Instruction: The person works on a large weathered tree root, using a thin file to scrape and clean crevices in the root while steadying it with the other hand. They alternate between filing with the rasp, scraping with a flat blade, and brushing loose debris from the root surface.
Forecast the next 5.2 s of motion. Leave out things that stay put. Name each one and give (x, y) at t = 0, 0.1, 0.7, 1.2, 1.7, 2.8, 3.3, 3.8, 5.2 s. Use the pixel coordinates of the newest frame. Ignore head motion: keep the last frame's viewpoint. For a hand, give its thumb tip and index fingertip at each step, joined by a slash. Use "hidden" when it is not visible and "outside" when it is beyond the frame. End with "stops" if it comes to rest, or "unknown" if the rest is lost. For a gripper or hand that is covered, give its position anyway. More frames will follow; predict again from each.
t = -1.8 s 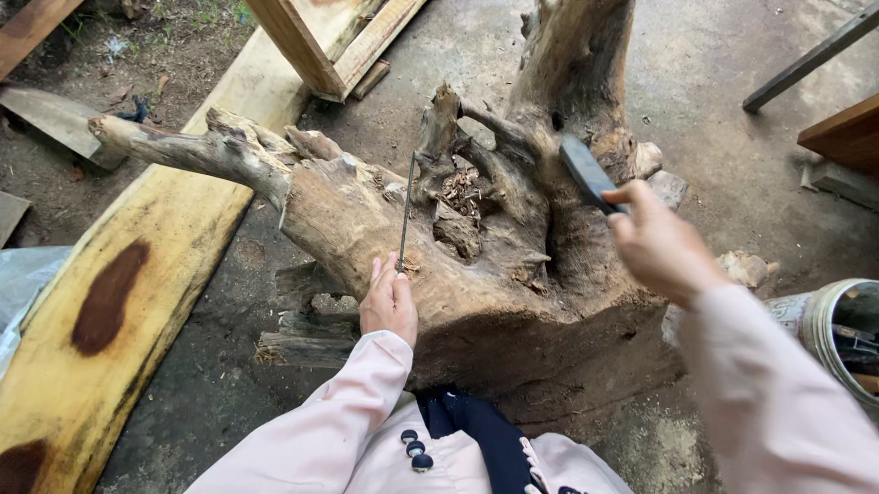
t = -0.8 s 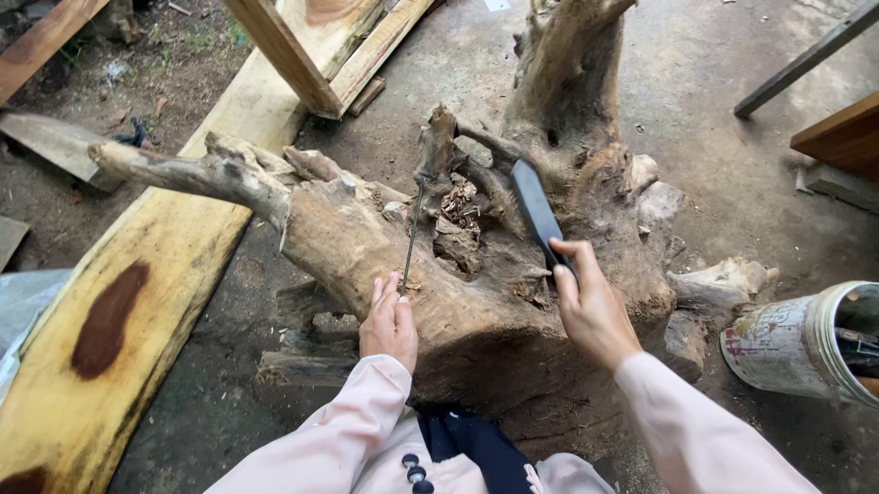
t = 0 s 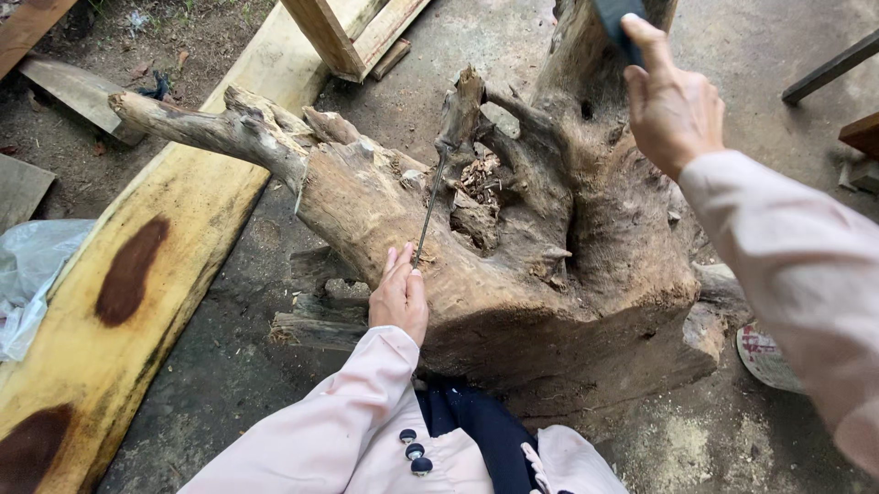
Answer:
dark-handled wire brush: (622, 27) (557, 77) (562, 74) outside (644, 62) (599, 216) (646, 160) (674, 69) (669, 192)
thin metal file: (426, 222) (426, 225) (428, 226) (434, 224) (437, 224) (437, 227) stops
right hand: (634, 73)/(621, 37) (577, 128)/(567, 103) (601, 130)/(589, 103) (709, 19)/outside (628, 131)/(649, 87) (610, 279)/(614, 245) (635, 232)/(646, 204) (664, 142)/(668, 118) (644, 255)/(653, 238)

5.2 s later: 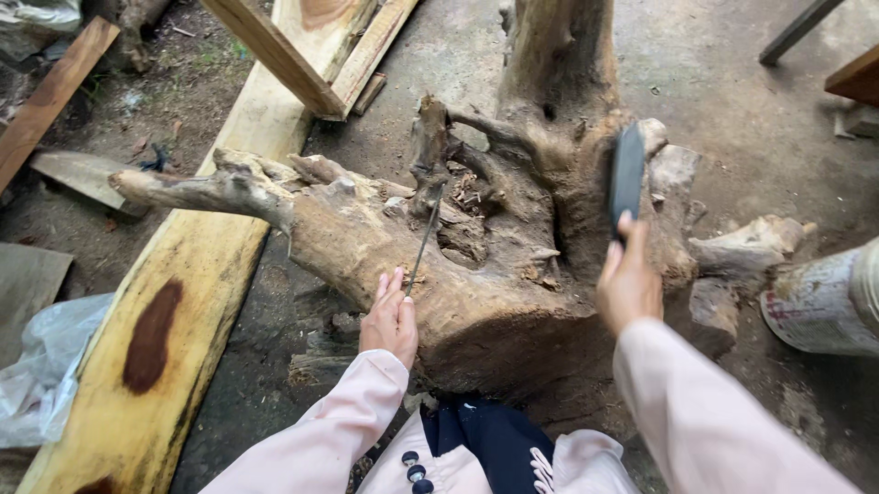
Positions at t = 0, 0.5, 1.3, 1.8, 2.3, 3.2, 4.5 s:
dark-handled wire brush: (628, 178) (631, 141) (634, 295) (692, 201) (775, 191) (781, 271) (783, 391)
thin metal file: (422, 250) (426, 250) (426, 253) (493, 300) (555, 266) (558, 270) (571, 284)
large weathered tree root: (494, 250) (494, 250) (494, 250) (508, 250) (526, 252) (529, 256) (531, 265)
left hand: (405, 300)/(406, 284) (407, 301)/(409, 284) (407, 303)/(411, 290) (487, 324)/(488, 320) (550, 318)/(540, 311) (551, 318)/(541, 313) (559, 331)/(548, 323)
right hand: (616, 243)/(623, 225) (634, 214)/(639, 190) (657, 361)/(650, 323) (684, 241)/(689, 222) (793, 224)/(784, 206) (827, 330)/(804, 309) (816, 455)/(801, 429)

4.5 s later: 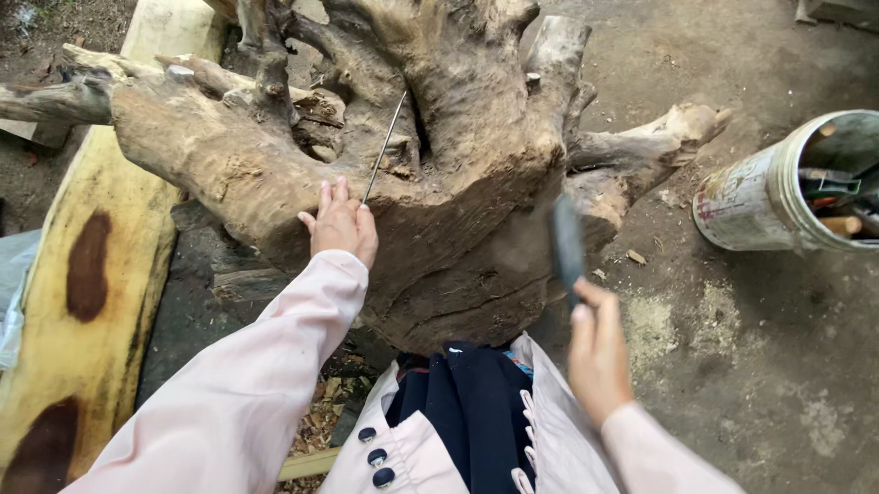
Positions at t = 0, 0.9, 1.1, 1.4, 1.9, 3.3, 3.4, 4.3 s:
dark-handled wire brush: (567, 250) (648, 234) (643, 177) (614, 239) (622, 218) (645, 171) (642, 249) (863, 322)
thin metal file: (380, 158) (386, 173) (387, 172) (389, 167) (397, 158) (402, 166) (402, 167) (619, 291)
large weathered tree root: (385, 154) (388, 164) (395, 165) (415, 152) (434, 143) (440, 139) (438, 147) (530, 192)
left hand: (364, 207)/(365, 203) (357, 224)/(360, 227) (361, 222)/(361, 228) (370, 215)/(367, 218) (385, 203)/(379, 209) (399, 198)/(391, 203) (396, 204)/(388, 208) (620, 329)/(629, 350)
right hand: (583, 306)/(580, 285) (644, 258)/(656, 235) (640, 185)/(649, 169) (623, 281)/(627, 258) (635, 259)/(629, 243) (686, 222)/(668, 201) (687, 295)/(670, 278) outside

